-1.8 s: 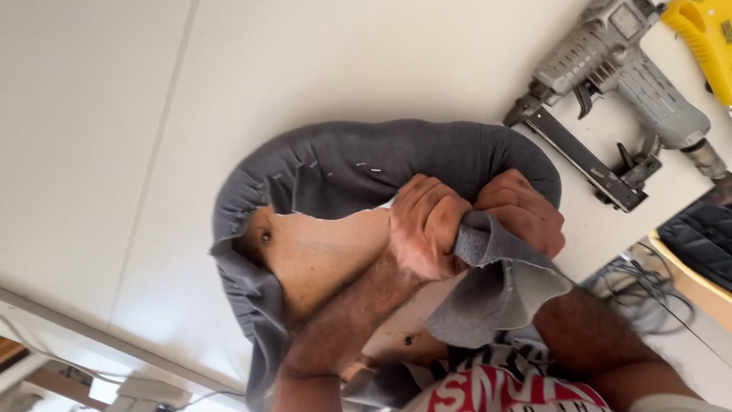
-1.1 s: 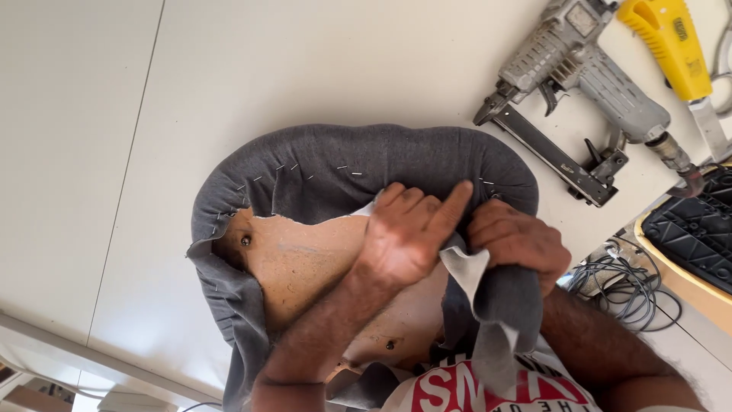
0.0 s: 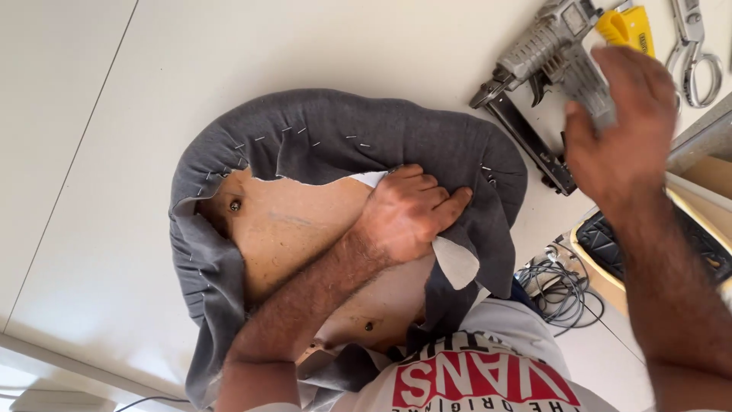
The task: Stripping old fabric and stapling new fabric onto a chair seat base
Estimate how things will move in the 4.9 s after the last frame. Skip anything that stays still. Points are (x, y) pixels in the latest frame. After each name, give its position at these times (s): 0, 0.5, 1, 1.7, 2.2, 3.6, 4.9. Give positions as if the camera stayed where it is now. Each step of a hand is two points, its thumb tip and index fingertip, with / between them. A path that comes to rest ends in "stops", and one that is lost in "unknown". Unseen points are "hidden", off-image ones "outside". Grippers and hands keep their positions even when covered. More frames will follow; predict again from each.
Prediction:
wooden chair seat with grey fabric cover: (341, 240) (335, 237) (325, 233) (324, 233) (325, 234) (334, 311) (332, 319)
grey pneumatic staple gun: (560, 74) (634, 128) (570, 205) (555, 195) (539, 173) (515, 198) (515, 198)
left hand: (450, 199)/(465, 192) (452, 215)/(469, 193) (454, 202)/(463, 193) (458, 207)/(456, 209) (465, 201)/(460, 209) (424, 280)/(333, 335) (429, 296)/(424, 304)
right hand: (566, 109)/(584, 60) (612, 154)/(618, 158) (567, 233)/(584, 225) (579, 206)/(553, 159) (556, 182)/(577, 151) (443, 232)/(336, 280) (384, 346)/(401, 335)

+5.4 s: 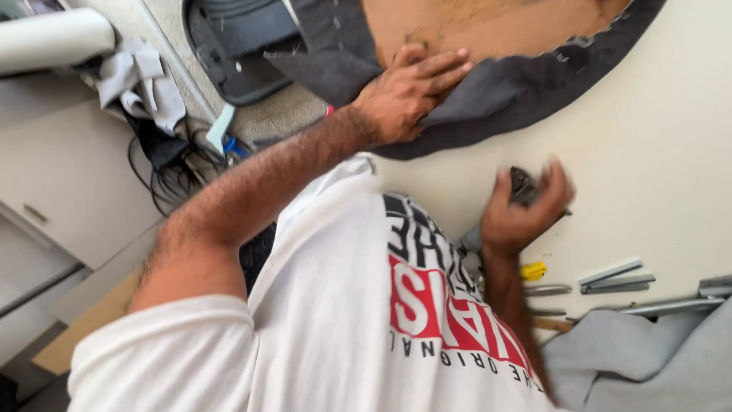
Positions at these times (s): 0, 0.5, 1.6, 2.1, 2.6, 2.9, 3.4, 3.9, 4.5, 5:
wooden chair seat with grey fabric cover: (475, 51) (467, 51) (463, 35) (454, 54) (444, 56) (444, 39) (446, 55) (430, 45) (424, 6) outside
grey pneumatic staple gun: (509, 200) (519, 200) (454, 181) (498, 182) (472, 179) (468, 170) (513, 171) (489, 166) (530, 209) (538, 218)
left hand: (421, 127)/(445, 95) (430, 124)/(462, 85) (464, 142)/(459, 108) (460, 97)/(465, 98) (448, 100)/(457, 93) (473, 120)/(475, 83) (463, 92)/(472, 89) (467, 94)/(475, 86) (464, 49)/(440, 48) outside
right hand: (498, 168)/(547, 161) (489, 226)/(500, 219) (437, 207)/(448, 216) (470, 210)/(474, 208) (457, 208)/(469, 223) (455, 201)/(468, 204) (485, 202)/(487, 206) (470, 201)/(479, 195) (523, 219)/(542, 219) (458, 153)/(477, 140)

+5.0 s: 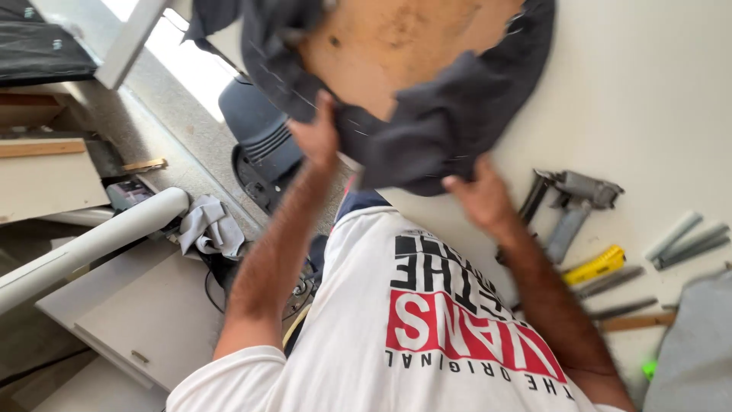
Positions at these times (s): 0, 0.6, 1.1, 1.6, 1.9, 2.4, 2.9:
wooden chair seat with grey fabric cover: (400, 63) (459, 73) (467, 97) (464, 123) (460, 124) (462, 111) (476, 94)
left hand: (332, 89)/(299, 108) (416, 193)/(404, 146) (433, 171)/(435, 168) (408, 217)/(415, 215) (430, 240)/(420, 239) (524, 136)/(523, 71) (511, 129)/(514, 79)
right hand: (452, 177)/(467, 163) (411, 158)/(449, 88) (524, 192)/(532, 190) (458, 250)/(478, 263) (439, 214)/(442, 211) (476, 218)/(460, 198) (444, 207)/(434, 201)

